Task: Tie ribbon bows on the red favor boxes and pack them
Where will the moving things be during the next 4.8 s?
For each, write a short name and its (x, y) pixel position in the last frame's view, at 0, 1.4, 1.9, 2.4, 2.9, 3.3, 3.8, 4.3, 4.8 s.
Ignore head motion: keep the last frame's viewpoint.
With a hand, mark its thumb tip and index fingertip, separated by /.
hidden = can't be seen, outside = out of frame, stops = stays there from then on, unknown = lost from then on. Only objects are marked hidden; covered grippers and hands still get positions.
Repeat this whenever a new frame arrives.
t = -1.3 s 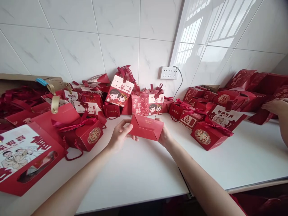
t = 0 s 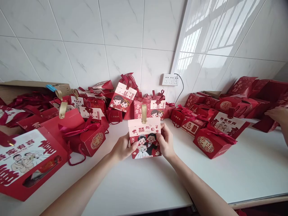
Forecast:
red gift box with cartoon bride and groom and gold handle: (145, 139) (151, 131) (151, 136) (150, 132) (147, 135) (152, 131) (153, 139) (142, 134) (153, 133)
left hand: (138, 141)/(140, 139) (144, 146)/(141, 128) (145, 148)/(142, 129) (144, 151)/(142, 129) (141, 151)/(146, 136) (144, 149)/(141, 125) (148, 155)/(143, 137) (129, 125)/(135, 131) (147, 155)/(143, 138)
right hand: (157, 132)/(159, 135) (165, 121)/(165, 128) (163, 124)/(158, 119) (162, 120)/(164, 128) (157, 122)/(160, 130) (163, 120)/(163, 126) (161, 122)/(153, 122) (157, 122)/(152, 126) (167, 119)/(161, 122)

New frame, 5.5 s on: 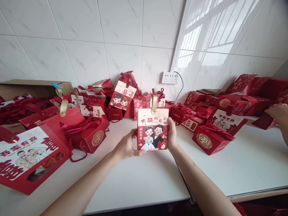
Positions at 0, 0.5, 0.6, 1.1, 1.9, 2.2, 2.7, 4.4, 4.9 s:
red gift box with cartoon bride and groom and gold handle: (153, 130) (151, 134) (151, 134) (151, 135) (144, 122) (148, 120) (146, 127) (161, 135) hidden
left hand: (145, 150)/(141, 131) (148, 148)/(143, 128) (148, 148)/(143, 128) (147, 150)/(144, 130) (129, 121)/(136, 124) (142, 139)/(138, 122) (143, 144)/(141, 126) unknown
right hand: (168, 117)/(159, 119) (163, 118)/(154, 120) (163, 118)/(154, 121) (162, 118)/(153, 122) (162, 117)/(152, 121) (158, 125)/(155, 120) (156, 130)/(152, 122) (173, 167)/(170, 142) unknown

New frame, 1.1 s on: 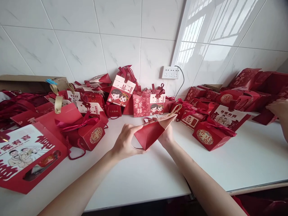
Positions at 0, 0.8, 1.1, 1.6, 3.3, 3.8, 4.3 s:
red gift box with cartoon bride and groom and gold handle: (151, 132) (143, 118) (148, 117) (146, 123) (162, 132) hidden outside
left hand: (147, 147)/(144, 127) (129, 118)/(135, 121) (142, 136)/(138, 119) (143, 141)/(140, 123) unknown
right hand: (163, 115)/(153, 118) (162, 114)/(153, 117) (159, 121)/(155, 116) (156, 127)/(152, 118) (175, 165)/(171, 139) unknown

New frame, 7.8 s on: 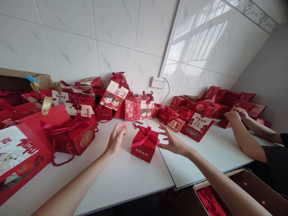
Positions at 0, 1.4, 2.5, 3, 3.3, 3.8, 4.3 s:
red cube favor box with gold emblem and ribbon: (144, 146) (140, 144) (140, 139) (143, 140) (133, 136) (139, 148) (143, 155)
left hand: (125, 128)/(127, 125) (131, 142)/(130, 137) (120, 124)/(120, 128) unknown
right hand: (158, 145)/(158, 124) (145, 134)/(150, 138) (154, 127)/(159, 132) (164, 122)/(168, 128) (171, 109)/(172, 114) (162, 83)/(151, 89) (173, 129)/(181, 140)

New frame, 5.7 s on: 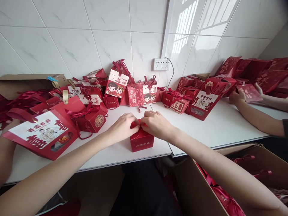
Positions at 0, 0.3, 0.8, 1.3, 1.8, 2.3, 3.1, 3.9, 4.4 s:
left hand: (138, 126)/(138, 127) (138, 128)/(138, 129) (139, 130)/(138, 130) (139, 128)/(138, 130) (139, 127)/(138, 128) (139, 126)/(138, 128) (143, 127)/(141, 129) (145, 132)/(142, 131) (144, 128)/(139, 130)
right hand: (143, 124)/(143, 127) (142, 127)/(143, 128) (144, 128)/(143, 129) (144, 128)/(144, 128) (143, 127)/(145, 128) (143, 126)/(144, 128) (147, 126)/(147, 127) (145, 129)/(148, 130) (148, 125)/(150, 129)

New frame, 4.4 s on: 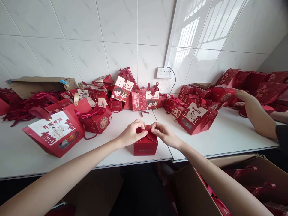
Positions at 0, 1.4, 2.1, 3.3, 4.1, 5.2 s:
left hand: (147, 131)/(142, 133) (141, 128)/(138, 129) (138, 130)/(133, 126) (119, 102)/(124, 108) (119, 115)/(116, 119) (118, 107)/(113, 111)
right hand: (151, 128)/(153, 132) (147, 131)/(150, 130) (160, 119)/(160, 125) (175, 108)/(167, 119) (209, 94)/(194, 103) (227, 96)/(202, 91)

